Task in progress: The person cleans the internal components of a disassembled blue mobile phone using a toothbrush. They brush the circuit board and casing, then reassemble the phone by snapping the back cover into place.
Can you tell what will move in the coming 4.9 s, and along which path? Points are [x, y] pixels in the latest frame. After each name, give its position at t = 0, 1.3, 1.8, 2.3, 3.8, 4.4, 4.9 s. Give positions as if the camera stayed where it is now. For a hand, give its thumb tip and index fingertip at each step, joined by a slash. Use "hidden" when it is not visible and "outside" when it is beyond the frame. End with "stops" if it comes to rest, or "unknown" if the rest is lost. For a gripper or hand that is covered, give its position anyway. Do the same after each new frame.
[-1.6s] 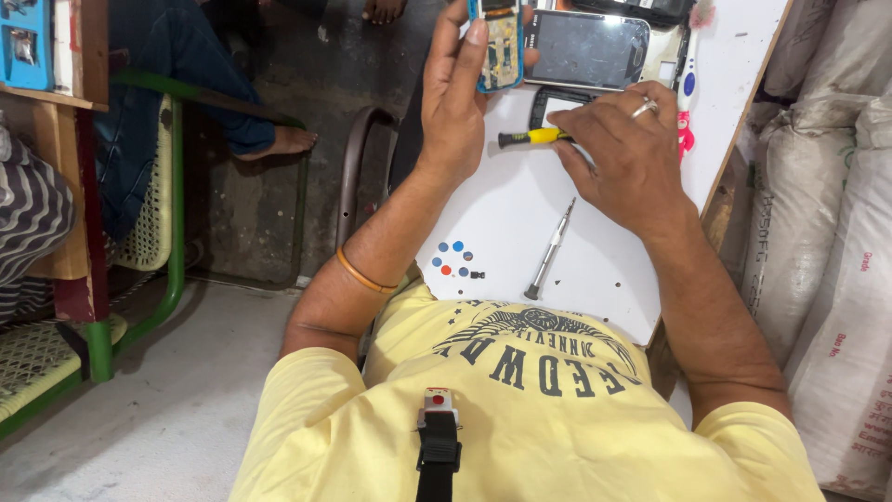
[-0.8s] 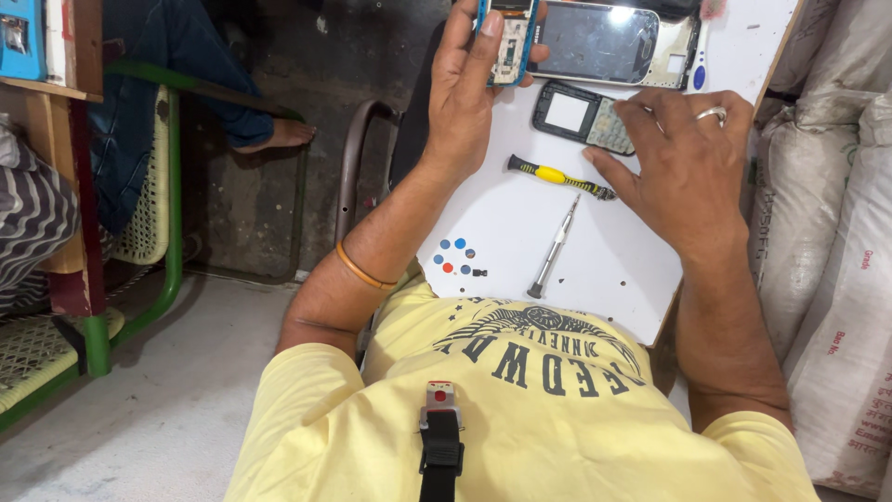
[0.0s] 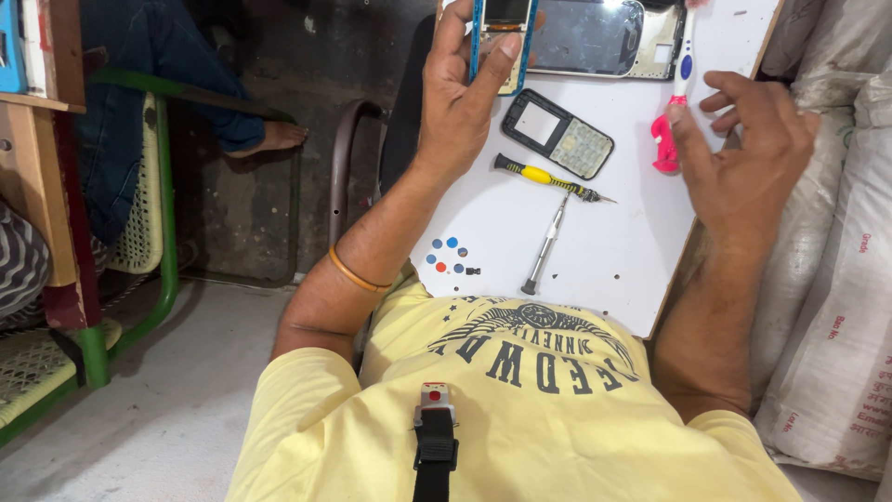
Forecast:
blue mobile phone body: [502, 25] [575, 59] [568, 55] [554, 47] [589, 77] [594, 75] [591, 69]
pink and blue toothbrush: [683, 81] [618, 121] [634, 112] [640, 115] [632, 121] [669, 94] [662, 94]
left hand: [510, 50]/[508, 3] [532, 65]/[564, 32] [528, 63]/[547, 71] [514, 58]/[532, 69] [541, 88]/[556, 84] [550, 85]/[578, 69] [544, 75]/[574, 50]
right hand: [674, 123]/[706, 92] [614, 135]/[618, 102] [630, 125]/[640, 97] [635, 128]/[646, 99] [622, 131]/[636, 107] [657, 108]/[673, 78] [652, 108]/[670, 77]

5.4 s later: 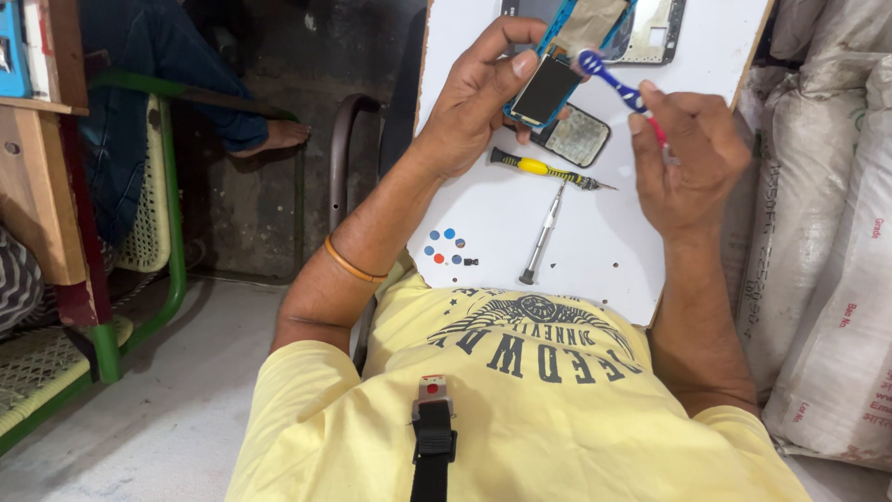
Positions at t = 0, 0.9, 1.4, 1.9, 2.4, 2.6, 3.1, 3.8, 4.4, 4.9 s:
blue mobile phone body: [569, 53] [593, 80] [555, 45] [560, 57] [566, 67] [573, 73] [586, 84] [549, 60] [501, 38] [552, 67]
pink and blue toothbrush: [643, 107] [628, 111] [641, 102] [646, 106] [661, 101] [672, 95] [646, 105] [592, 142] [612, 129] [640, 110]
left hand: [526, 63]/[554, 43] [547, 94]/[566, 83] [516, 63]/[545, 45] [515, 56]/[546, 46] [521, 66]/[545, 66] [533, 77]/[558, 74] [550, 104]/[568, 86] [525, 94]/[543, 19] [466, 20]/[511, 4] [514, 53]/[561, 34]
right hand: [631, 119]/[644, 92] [621, 121]/[632, 102] [634, 115]/[645, 92] [634, 115]/[650, 94] [651, 111]/[671, 83] [661, 110]/[682, 82] [636, 120]/[652, 93] [586, 150]/[591, 131] [610, 138]/[619, 114] [633, 124]/[646, 96]

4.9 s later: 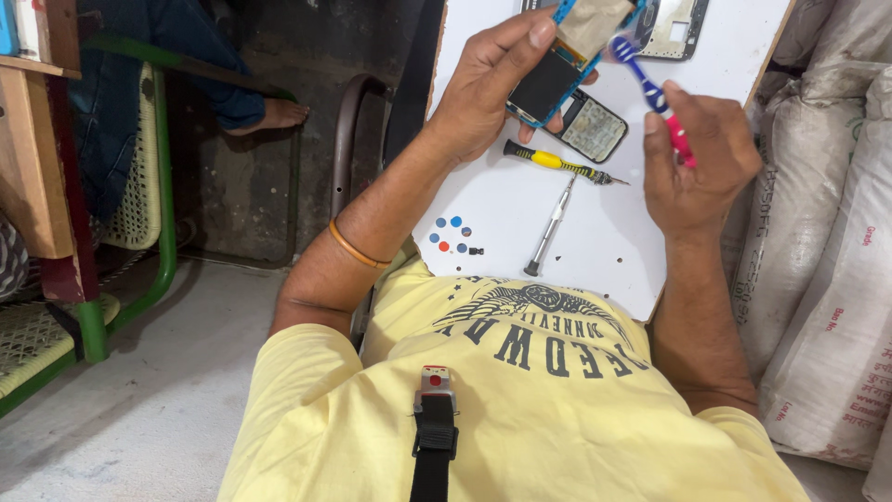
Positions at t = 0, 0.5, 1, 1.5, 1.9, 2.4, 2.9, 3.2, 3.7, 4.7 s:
blue mobile phone body: [573, 53] [583, 64] [551, 34] [571, 45] [573, 48] [569, 51] [561, 38] [576, 46] stops
pink and blue toothbrush: [659, 102] [684, 88] [768, 64] [659, 44] [651, 45] [614, 70] [643, 60] [646, 50] [680, 48] [678, 65]
left hand: [535, 36]/[583, 19] [553, 48]/[595, 28] [527, 23]/outside [544, 38]/[573, 14] [546, 39]/[574, 17] [539, 32]/[570, 15] [531, 27]/[560, 7] [545, 44]/[568, 4] [564, 55]/[575, 10] [561, 61]/[573, 13]
right hand: [651, 116]/[667, 87] [670, 102]/[689, 75] [773, 79]/[856, 40] [599, 91]/[613, 65] [595, 91]/[606, 84] [559, 115]/[574, 107] [583, 108]/[591, 97] [593, 96]/[600, 88] [666, 59]/[693, 12] [667, 76]/[683, 45]

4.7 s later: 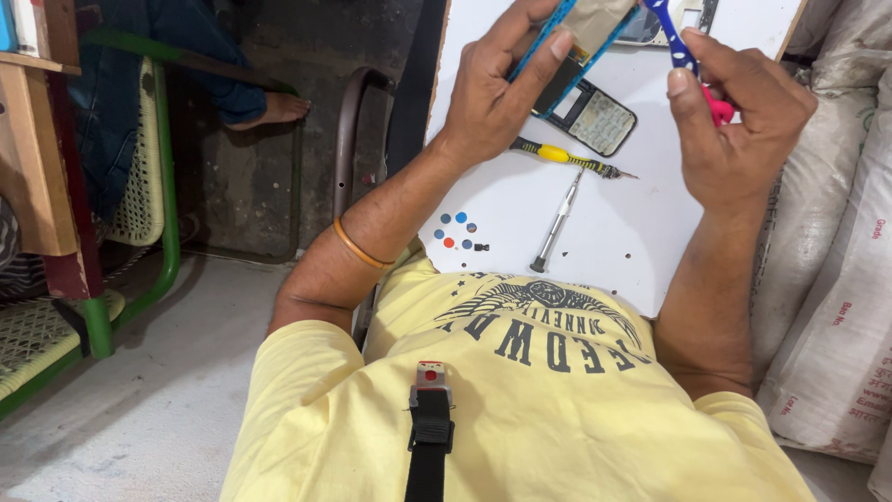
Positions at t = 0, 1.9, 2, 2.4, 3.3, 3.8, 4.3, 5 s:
blue mobile phone body: [578, 46] [668, 81] [656, 101] [666, 86] [632, 77] [569, 16] [571, 11] [606, 55]
pink and blue toothbrush: [683, 59] [760, 32] [741, 56] [757, 46] [703, 56] [663, 65] [669, 72] [679, 60]
right hand: [671, 70]/[688, 38] [711, 64]/[709, 39] [708, 75]/[708, 43] [720, 67]/[714, 55] [678, 76]/[672, 60] [653, 94]/[688, 44] [655, 94]/[680, 52] [663, 78]/[694, 40]

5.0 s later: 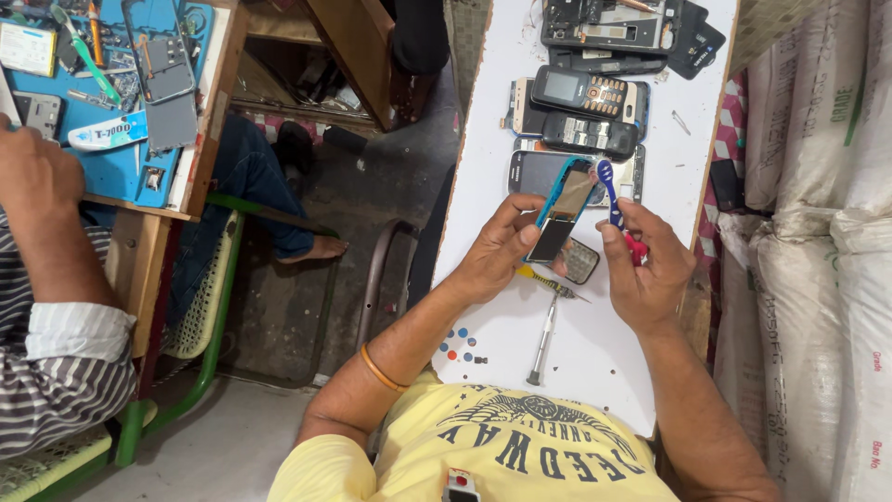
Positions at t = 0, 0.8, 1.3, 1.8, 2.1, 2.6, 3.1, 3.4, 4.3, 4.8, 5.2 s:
blue mobile phone body: [562, 212] [535, 189] [553, 202] [559, 209] [565, 227] [553, 225] [493, 182] [490, 187] [474, 162] [507, 189] [506, 183]
black phone cover with keypad: [569, 258] [569, 258] [569, 258] [569, 258] [569, 258] [569, 258] [569, 258] [569, 258] [538, 244] [547, 192] [501, 195]
pink and blue toothbrush: [616, 216] [610, 233] [600, 238] [603, 238] [652, 239] [668, 205] [605, 225] [574, 236] [565, 231] stops
left hand: [533, 232]/[554, 211] [522, 220]/[534, 184] [540, 235]/[547, 192] [541, 232]/[551, 192] [551, 253]/[567, 207] [539, 223]/[557, 205] [477, 174]/[500, 173] [487, 176]/[497, 173] [445, 172]/[467, 139] [494, 200]/[504, 161] [506, 207]/[512, 163]
right hand: [607, 228]/[623, 204] [576, 251]/[610, 209] [556, 259]/[600, 214] [558, 260]/[604, 216] [612, 238]/[652, 219] [630, 218]/[676, 187] [615, 231]/[622, 209] [581, 248]/[591, 227] [543, 270]/[561, 221] [565, 202]/[565, 171] [514, 216]/[522, 173]

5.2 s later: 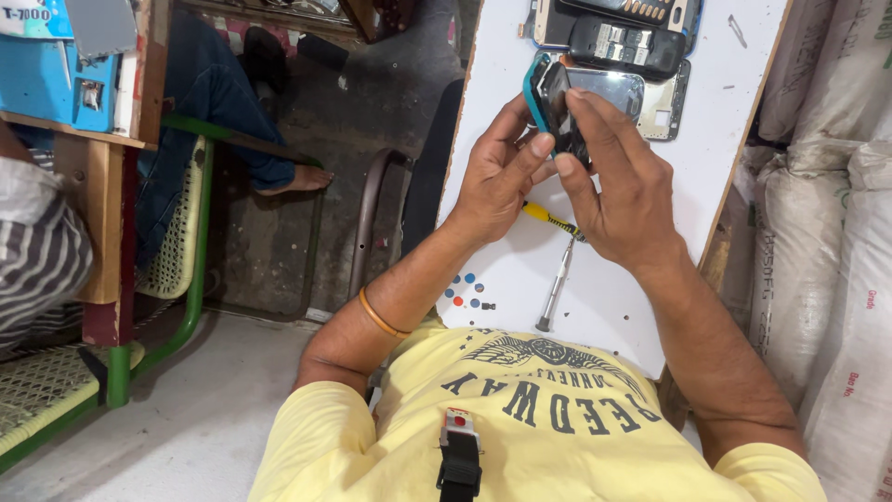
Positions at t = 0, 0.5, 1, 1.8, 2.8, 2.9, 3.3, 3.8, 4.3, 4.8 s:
blue mobile phone body: [544, 112] [556, 133] [558, 140] [563, 134] [613, 152] [603, 141] [579, 155] [591, 160] [570, 140] [604, 160]
black phone cover with keypad: [564, 114] [575, 129] [572, 136] [571, 145] [640, 159] [635, 146] [607, 159] [615, 167] [607, 134] [645, 147]
left hand: [544, 140]/[550, 88] [555, 164]/[557, 98] [559, 176]/[564, 105] [554, 166]/[573, 132] [585, 191]/[592, 149] [577, 176]/[582, 141] [575, 181]/[571, 150] [574, 184]/[579, 157] [517, 116]/[536, 105] [572, 170]/[583, 141]
right hand: [559, 149]/[573, 95] [562, 168]/[583, 107] [566, 174]/[585, 116] [554, 172]/[589, 124] [662, 153]/[652, 121] [663, 142]/[659, 109] [622, 162]/[628, 117] [610, 167]/[616, 145] [578, 183]/[618, 98] [607, 166]/[625, 141]

